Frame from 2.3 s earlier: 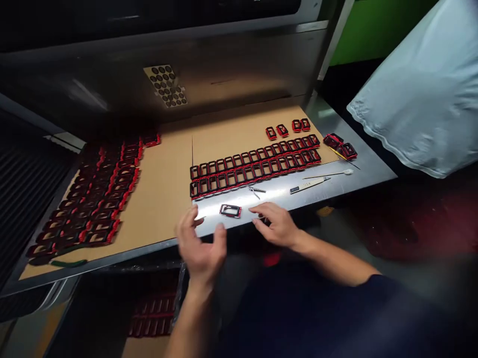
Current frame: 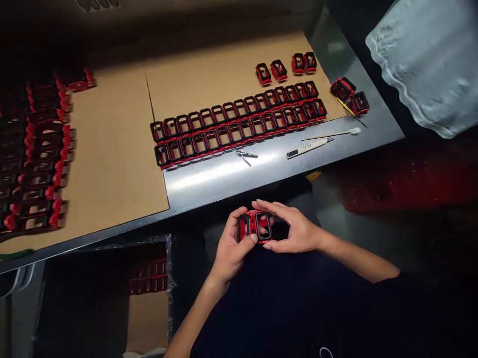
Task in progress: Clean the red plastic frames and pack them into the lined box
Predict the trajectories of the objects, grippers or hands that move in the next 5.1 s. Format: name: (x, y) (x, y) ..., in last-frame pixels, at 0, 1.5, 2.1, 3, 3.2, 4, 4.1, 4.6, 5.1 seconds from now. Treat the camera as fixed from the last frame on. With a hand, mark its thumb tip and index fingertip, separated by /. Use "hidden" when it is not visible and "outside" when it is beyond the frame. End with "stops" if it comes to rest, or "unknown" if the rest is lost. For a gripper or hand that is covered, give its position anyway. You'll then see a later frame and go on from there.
red and black plastic frame: (244, 227) (243, 239) (236, 243) (241, 240) (239, 240) (236, 244) (236, 243) (235, 237) (238, 240)
red and black plastic frame: (262, 226) (256, 234) (249, 236) (254, 233) (252, 234) (249, 234) (249, 233) (248, 228) (251, 232)
left hand: (259, 233)/(247, 210) (260, 249)/(248, 218) (254, 247)/(241, 221) (253, 245)/(245, 215) (252, 245)/(243, 216) (249, 245)/(242, 215) (249, 244)/(241, 214) (249, 241)/(238, 210) (250, 243)/(242, 213)
right hand: (265, 245)/(254, 199) (262, 257)/(244, 217) (272, 218)/(283, 234) (268, 232)/(256, 230) (265, 231)/(254, 231) (254, 241)/(246, 233) (253, 239)/(245, 231) (261, 229)/(248, 227) (261, 233)/(251, 230)

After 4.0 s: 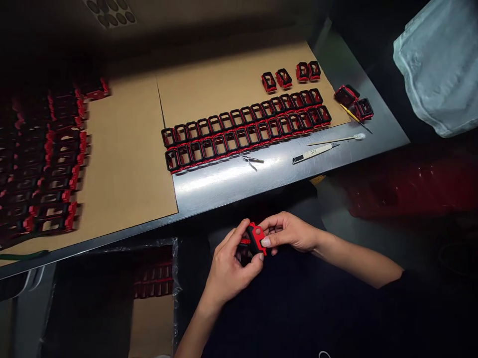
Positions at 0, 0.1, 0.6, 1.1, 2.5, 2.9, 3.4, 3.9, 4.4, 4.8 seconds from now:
red and black plastic frame: (256, 239) (256, 237) (255, 233) (258, 237) (261, 239) (266, 224) (264, 232) (262, 232) (260, 236) (263, 237)
left hand: (256, 250)/(249, 220) (256, 249)/(248, 218) (256, 246)/(244, 215) (257, 248)/(249, 217) (261, 250)/(250, 220) (261, 243)/(253, 222) (274, 245)/(256, 218) (274, 246)/(252, 215) (270, 250)/(250, 219) (269, 247)/(252, 219)
right hand: (262, 246)/(253, 237) (260, 243)/(252, 235) (268, 234)/(255, 231) (269, 238)/(258, 235) (266, 234)/(260, 238) (271, 235)/(265, 230) (273, 237)/(267, 239) (275, 234)/(265, 236) (273, 231)/(260, 233) (270, 233)/(258, 231)

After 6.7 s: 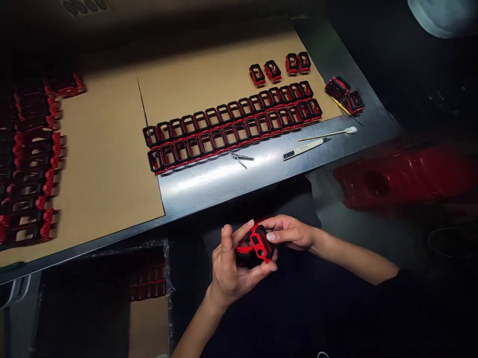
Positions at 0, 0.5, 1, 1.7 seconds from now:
left hand: (275, 266)/(225, 225) (276, 263)/(228, 220) (275, 263)/(231, 233) (263, 248)/(248, 221)
right hand: (267, 238)/(251, 240) (267, 241)/(251, 242) (268, 242)/(250, 238) (270, 240)/(252, 228)

